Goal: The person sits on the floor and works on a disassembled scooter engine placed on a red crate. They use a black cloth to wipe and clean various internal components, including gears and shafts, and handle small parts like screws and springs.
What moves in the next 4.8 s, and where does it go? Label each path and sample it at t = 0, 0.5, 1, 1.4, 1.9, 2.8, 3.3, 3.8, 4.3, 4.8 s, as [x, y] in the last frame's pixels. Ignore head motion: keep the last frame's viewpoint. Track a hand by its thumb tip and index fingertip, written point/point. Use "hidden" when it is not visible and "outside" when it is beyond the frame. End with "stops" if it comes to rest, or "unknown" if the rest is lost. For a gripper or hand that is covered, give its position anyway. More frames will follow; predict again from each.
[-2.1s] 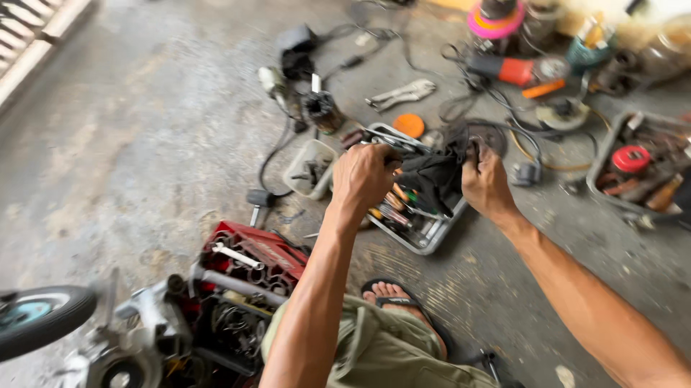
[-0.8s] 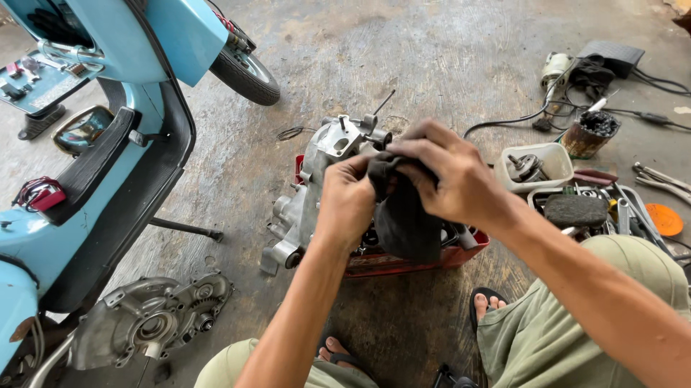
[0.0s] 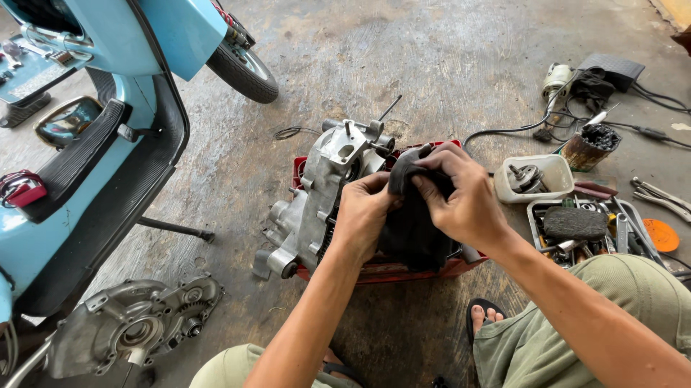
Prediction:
black cloth: [416, 210] [420, 216] [445, 221] [453, 208] [456, 200] [435, 192] [427, 196] [440, 193] [442, 193] [460, 177]
small metal nuts and screws: hidden hidden [424, 172] [425, 168] [427, 162] hidden hidden hidden hidden [418, 159]
left hand: [407, 183]/[411, 186] [419, 179]/[420, 181] [419, 172]/[423, 175] [422, 168]/[424, 170] [423, 164]/[421, 173] [415, 161]/[417, 167] [440, 167]/[422, 175] [429, 163]/[413, 166] [438, 168]/[430, 158] [418, 161]/[416, 159]
right hand: [414, 175]/[414, 166] [429, 171]/[412, 150] [477, 145]/[469, 139] [441, 170]/[435, 159] [501, 137]/[468, 111] [418, 159]/[426, 159] [437, 152]/[428, 165] [435, 145]/[425, 167] [433, 161]/[427, 172] [477, 134]/[473, 135]

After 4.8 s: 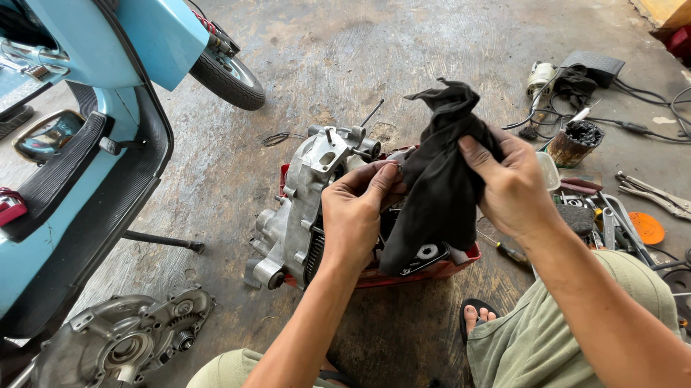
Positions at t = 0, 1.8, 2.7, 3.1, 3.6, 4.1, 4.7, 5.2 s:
black cloth: [437, 181] [535, 148] [428, 128] [421, 141] [412, 166] stops
small metal nuts and screws: [397, 164] [329, 132] hidden hidden hidden hidden hidden hidden
left hand: [396, 166]/[396, 164] [324, 135]/[330, 132] [411, 121]/[410, 113] [413, 132]/[410, 111] [397, 187]/[392, 192] [395, 209]/[398, 208] [382, 227]/[393, 230] [377, 271]/[382, 252]
right hand: [452, 137]/[448, 139] [579, 111]/[575, 80] [431, 103]/[422, 101] [427, 114]/[431, 106] [415, 161]/[416, 152] [409, 170]/[405, 151] [419, 214]/[416, 207] [399, 238]/[399, 234]

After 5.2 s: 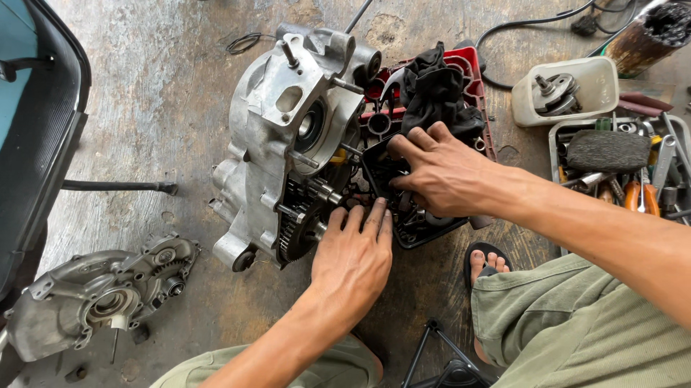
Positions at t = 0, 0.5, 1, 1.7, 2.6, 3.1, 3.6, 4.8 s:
left hand: [378, 243]/[386, 213] [368, 225]/[386, 205] [361, 223]/[384, 197] [359, 223]/[383, 199] [361, 224]/[384, 198] [359, 227]/[384, 199] stops
right hand: [409, 194]/[409, 187] [419, 202]/[420, 192] [424, 209]/[424, 193] [421, 218]/[421, 198] [428, 212]/[415, 197] [424, 219]/[418, 203] [426, 225]/[423, 207] [429, 220]/[423, 209]

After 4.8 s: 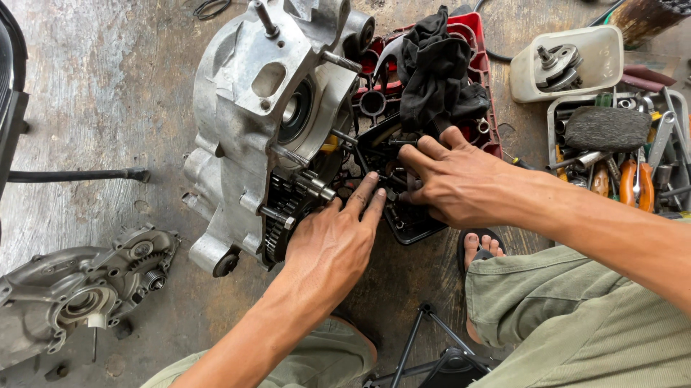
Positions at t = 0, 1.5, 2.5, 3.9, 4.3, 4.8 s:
left hand: [355, 226]/[380, 191] [367, 203]/[400, 154] [411, 187]/[435, 164] [402, 184]/[400, 175] [399, 193]/[400, 184] [276, 42]/outside
right hand: [428, 211]/[422, 198] [452, 215]/[417, 201] [491, 181]/[470, 164] [440, 169]/[441, 165] [439, 169]/[437, 161] [458, 171]/[458, 162]

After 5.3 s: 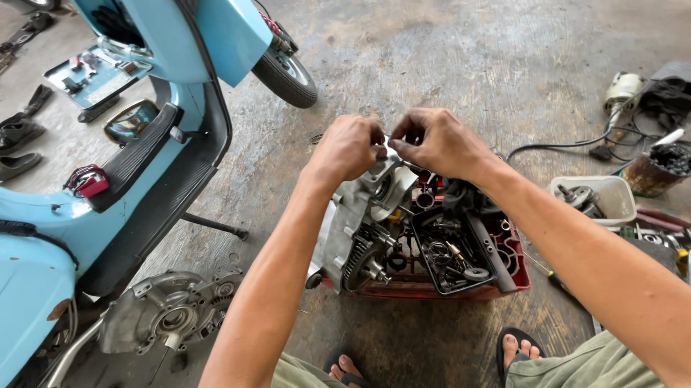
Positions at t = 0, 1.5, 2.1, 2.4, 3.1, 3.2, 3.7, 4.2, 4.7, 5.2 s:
small metal nuts and screws: [387, 143] [458, 180] [382, 250] [363, 243] [391, 238] [395, 238] [417, 234] [492, 234] [472, 265] [454, 269]
left hand: [380, 153]/[382, 147] [418, 164]/[424, 160] [341, 242]/[346, 233] [349, 245]/[357, 240] [341, 244]/[349, 245] [341, 244]/[349, 245] [383, 252]/[390, 244] [466, 222]/[472, 219] [457, 232]/[494, 217] [446, 244]/[460, 225]
right hand: [394, 149]/[396, 142] [465, 188]/[462, 177] [389, 253]/[384, 244] [369, 245]/[368, 255] [360, 254]/[361, 254] [361, 258]/[362, 250] [433, 234]/[422, 227] [510, 232]/[494, 225] [488, 283]/[476, 268] [521, 222]/[507, 214]

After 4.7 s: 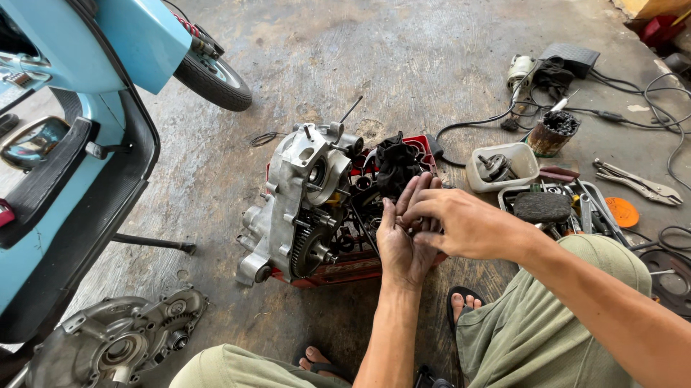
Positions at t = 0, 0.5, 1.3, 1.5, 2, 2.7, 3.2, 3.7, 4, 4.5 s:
black cloth: [396, 162] [396, 162] [427, 108] [445, 89] [451, 143] [419, 146] [423, 164] [417, 164] [410, 167] [407, 170]
small metal nuts and screws: [401, 221] [390, 232] hidden hidden hidden hidden hidden hidden hidden hidden
left hand: [386, 197]/[416, 179] [381, 211]/[390, 192] [374, 122]/[423, 131] [406, 54]/[451, 77] [436, 105]/[459, 149] [435, 149]/[430, 174] [417, 164]/[429, 195] [424, 163]/[421, 188] [421, 164]/[422, 190] [410, 167]/[423, 186]
right hand: [411, 230]/[402, 221] [433, 175]/[422, 171] [429, 80]/[428, 63] [443, 75]/[439, 55] [458, 124]/[454, 119] [462, 157]/[453, 143] [448, 176]/[452, 154] [448, 175]/[440, 161] [441, 172]/[434, 156] [435, 187]/[427, 172]

